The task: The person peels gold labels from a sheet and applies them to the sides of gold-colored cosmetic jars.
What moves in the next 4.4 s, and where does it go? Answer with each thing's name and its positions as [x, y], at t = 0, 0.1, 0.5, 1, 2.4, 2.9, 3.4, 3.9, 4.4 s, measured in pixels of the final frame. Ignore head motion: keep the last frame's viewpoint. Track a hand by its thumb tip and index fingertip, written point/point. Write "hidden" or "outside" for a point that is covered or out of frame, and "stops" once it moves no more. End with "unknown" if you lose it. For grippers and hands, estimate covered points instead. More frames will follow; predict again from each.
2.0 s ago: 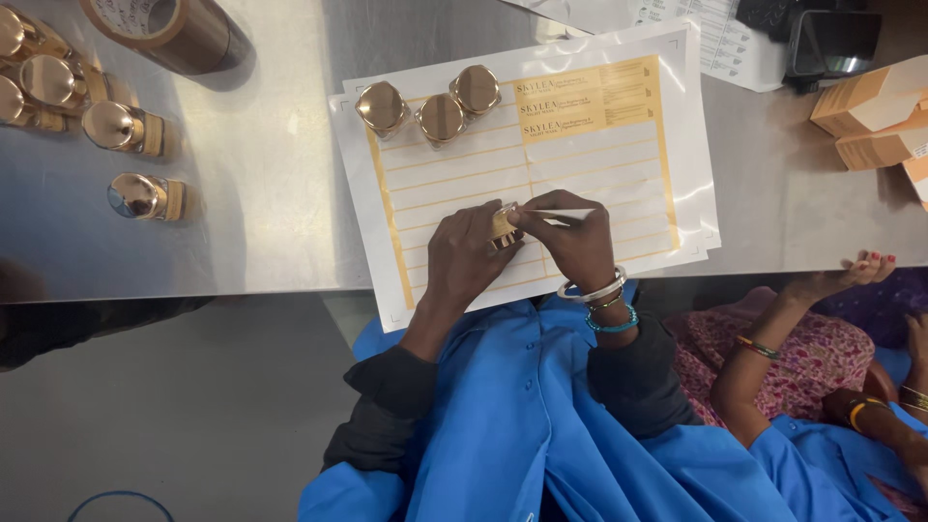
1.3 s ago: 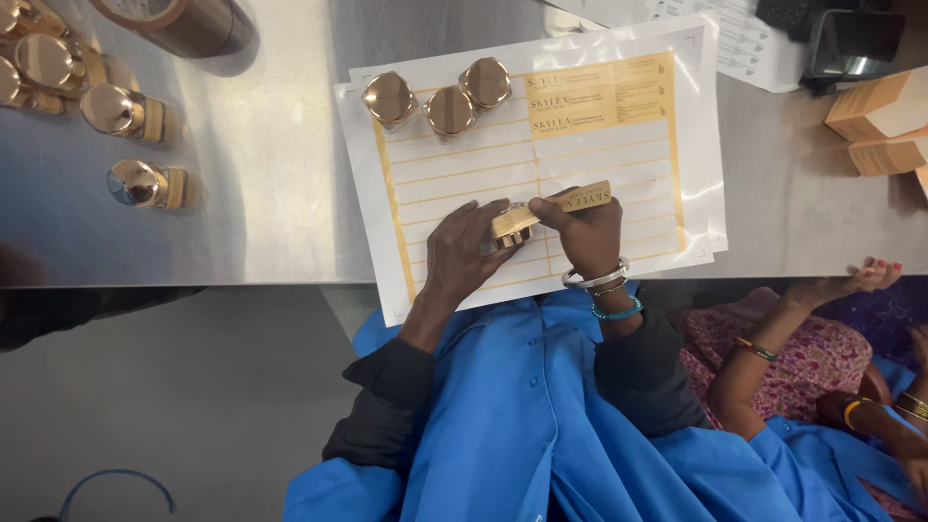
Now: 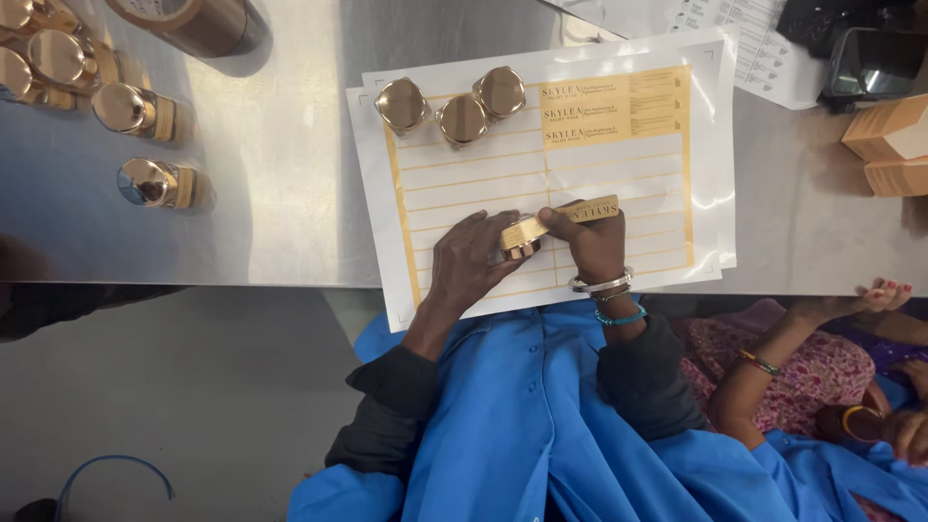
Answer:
gold-lidded cosmetic jar: [518, 239] [518, 238] [520, 238] [520, 232] [512, 234] [515, 236] [521, 239] [532, 226] [511, 234]
gold Skylea label: [560, 216] [559, 217] [559, 218] [551, 221] [548, 216] [549, 215] [561, 219] [570, 214] [532, 228]
right hand: [544, 213]/[550, 213] [545, 212]/[550, 212] [543, 213]/[545, 214] [537, 214]/[542, 213] [561, 204]/[570, 201] [562, 201]/[563, 200] [566, 213]/[566, 209] [583, 203]/[602, 179] [554, 213]/[561, 213]

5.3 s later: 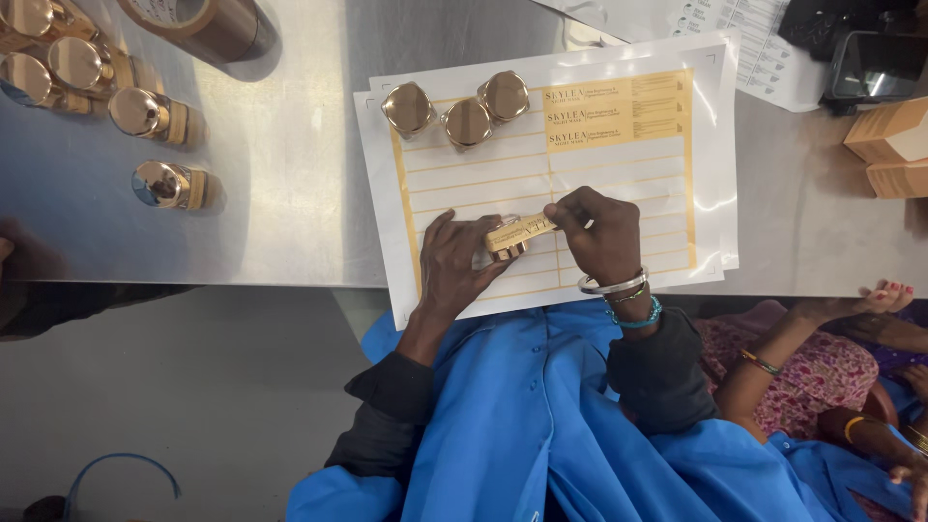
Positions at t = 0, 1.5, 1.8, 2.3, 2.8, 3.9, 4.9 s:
gold-lidded cosmetic jar: [503, 241] [506, 240] [505, 241] [502, 241] [505, 241] [509, 241] [526, 237]
gold Skylea label: [523, 229] [522, 227] [522, 230] [502, 239] [519, 231] [519, 234] [531, 233]
left hand: [512, 257]/[494, 219] [514, 259]/[496, 220] [512, 261]/[496, 222] [506, 260]/[495, 222] [509, 261]/[495, 220] [512, 263]/[498, 223] [517, 248]/[519, 220]
right hand: [548, 205]/[560, 211] [550, 201]/[556, 202] [550, 204]/[554, 205] [513, 237]/[523, 238] [546, 207]/[557, 209] [545, 209]/[548, 212] [537, 236]/[542, 228]

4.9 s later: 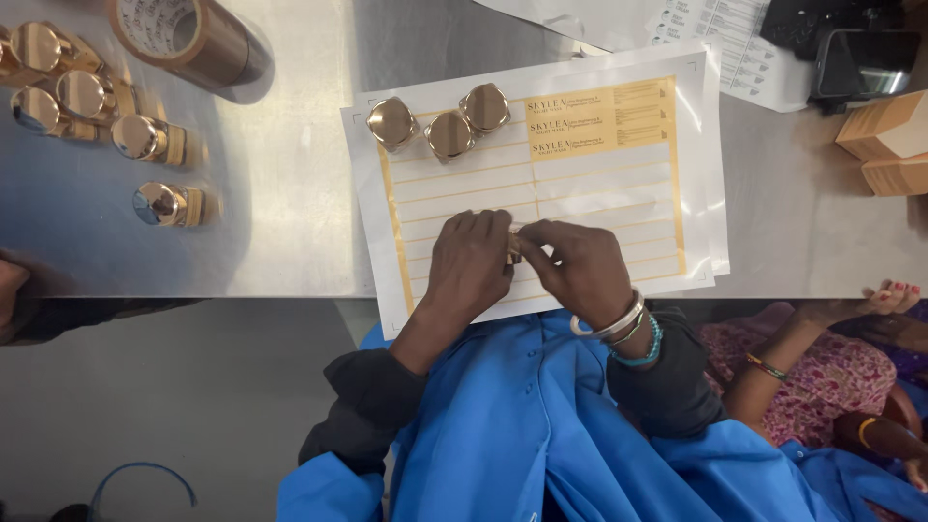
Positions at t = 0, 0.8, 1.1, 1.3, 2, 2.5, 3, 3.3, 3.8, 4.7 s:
left hand: [503, 256]/[504, 228] [521, 248]/[504, 214] [519, 249]/[506, 212] [521, 249]/[504, 211] [521, 253]/[507, 213] [525, 255]/[510, 212] [514, 257]/[513, 222] stops
right hand: [519, 243]/[524, 236] [520, 223]/[529, 229] [523, 225]/[532, 228] [536, 214]/[547, 217] [545, 208]/[547, 210] [537, 217]/[537, 221] [520, 233]/[520, 232] [521, 233]/[526, 237] [522, 225]/[531, 232] [506, 241]/[513, 228]

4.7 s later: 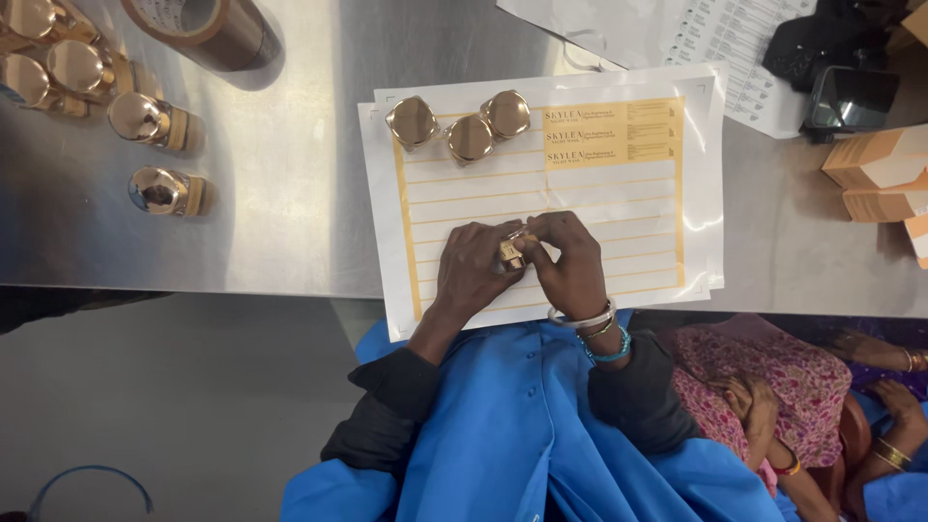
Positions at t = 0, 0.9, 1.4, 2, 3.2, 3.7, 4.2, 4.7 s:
right hand: [516, 245]/[524, 232] [523, 230]/[537, 229] [527, 232]/[539, 235] [532, 227]/[538, 231] [518, 246]/[539, 234] [541, 239]/[551, 242] [543, 228]/[556, 233] [541, 227]/[553, 232]

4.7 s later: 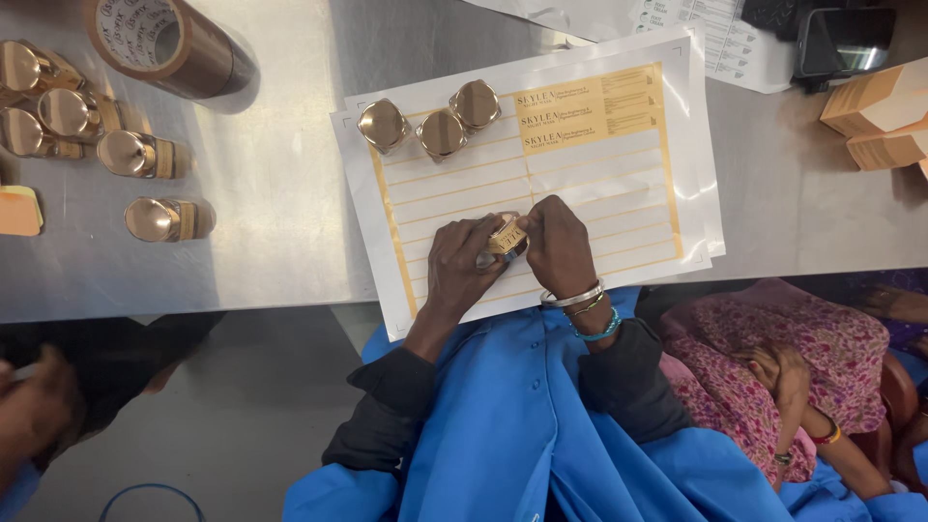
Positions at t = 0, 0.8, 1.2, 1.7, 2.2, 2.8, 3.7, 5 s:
right hand: [523, 217]/[536, 220] [511, 231]/[512, 216] [520, 221]/[512, 218] [503, 254]/[502, 224] [506, 238]/[506, 211] [517, 228]/[503, 212] [514, 224]/[498, 201] [513, 239]/[522, 226]

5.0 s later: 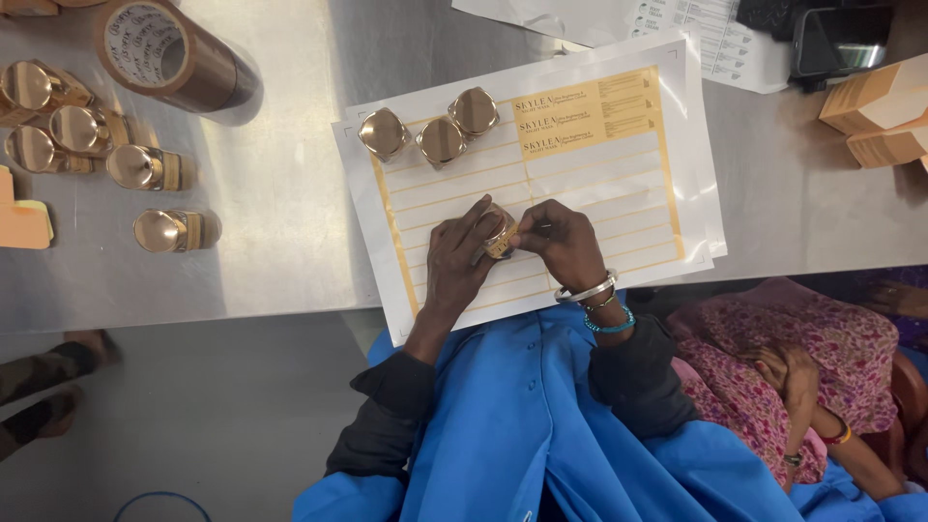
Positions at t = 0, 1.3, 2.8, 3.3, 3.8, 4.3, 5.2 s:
left hand: [503, 252]/[497, 215] [501, 262]/[501, 218] [511, 258]/[501, 223] [512, 258]/[499, 223] [513, 259]/[498, 225] [508, 266]/[483, 229] [501, 255]/[490, 221]
right hand: [515, 241]/[523, 228] [517, 225]/[524, 221] [528, 228]/[547, 229] [532, 218]/[547, 220] [524, 222]/[537, 223] [516, 232]/[524, 229] [518, 217]/[529, 222]

